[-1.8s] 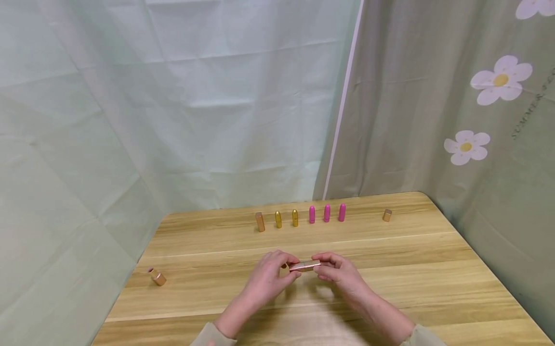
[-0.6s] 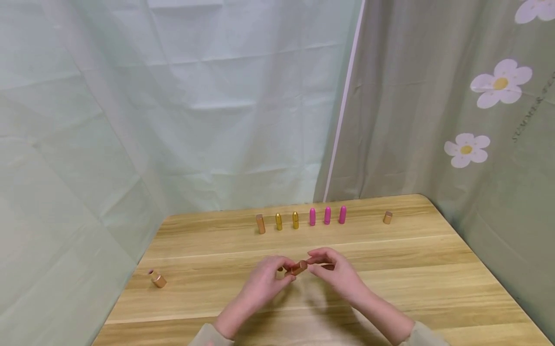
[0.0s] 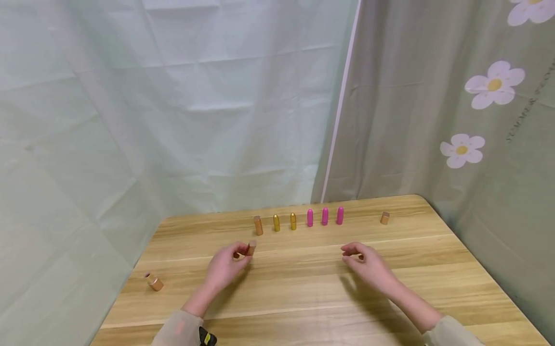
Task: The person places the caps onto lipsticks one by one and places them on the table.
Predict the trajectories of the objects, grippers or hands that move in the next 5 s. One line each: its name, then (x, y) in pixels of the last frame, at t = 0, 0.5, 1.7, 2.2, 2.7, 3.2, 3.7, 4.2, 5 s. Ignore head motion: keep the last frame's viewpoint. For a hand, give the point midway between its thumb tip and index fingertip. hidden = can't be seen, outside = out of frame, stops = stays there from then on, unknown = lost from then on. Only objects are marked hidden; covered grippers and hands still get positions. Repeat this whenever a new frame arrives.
rose-gold square lipstick: (251, 249) (242, 241) (243, 228) stops
rose-gold lipstick cap: (384, 218) (384, 218) (384, 218) (384, 218) (384, 218) (385, 218) (385, 216) (376, 219) (345, 247)
left hand: (241, 255) (231, 246) (228, 232) (223, 234) (264, 247) (302, 290) (311, 297) (303, 291) (286, 280)
right hand: (334, 254) (343, 256) (363, 249) (390, 229) (391, 222) (381, 216) (377, 217) (367, 221) (338, 245)

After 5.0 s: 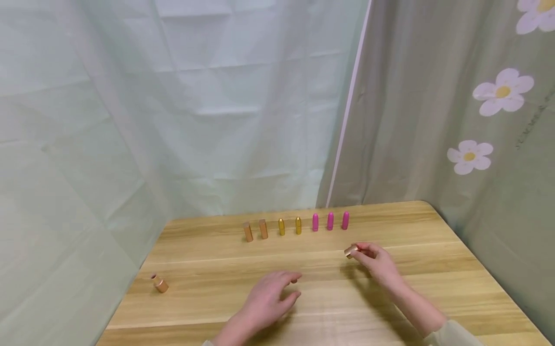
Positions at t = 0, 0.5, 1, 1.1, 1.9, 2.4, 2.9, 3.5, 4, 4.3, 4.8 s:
rose-gold lipstick cap: (351, 252) (354, 256) (359, 254) (360, 254) (359, 257) (362, 255) (363, 251) (356, 256) (344, 261) (337, 262) (326, 267)
rose-gold lipstick base: (160, 284) (160, 284) (160, 284) (160, 284) (161, 283) (164, 281) (201, 267) (261, 265) (285, 266) (292, 266) (300, 268)
left hand: (291, 285) (259, 279) (175, 257) (158, 257) (149, 285) (155, 284) (191, 274) (248, 270) (275, 271) (282, 271) (289, 273)
right hand: (343, 250) (346, 255) (350, 253) (351, 254) (352, 256) (353, 254) (356, 251) (349, 254) (334, 262) (327, 265) (317, 269)

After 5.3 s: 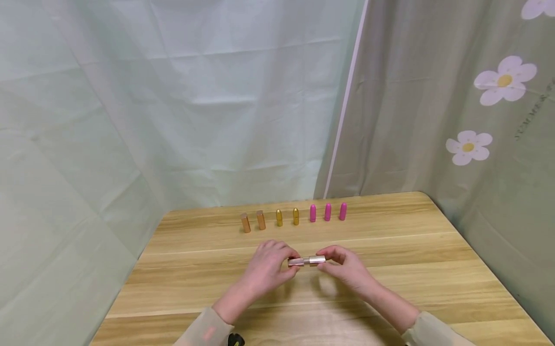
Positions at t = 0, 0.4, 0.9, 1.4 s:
rose-gold lipstick cap: (317, 259) (314, 261) (310, 264) (282, 249)
rose-gold lipstick base: (298, 262) (298, 263) (296, 267) (271, 253)
left hand: (290, 266) (291, 268) (292, 271) (266, 257)
right hand: (308, 262) (305, 263) (303, 263) (315, 252)

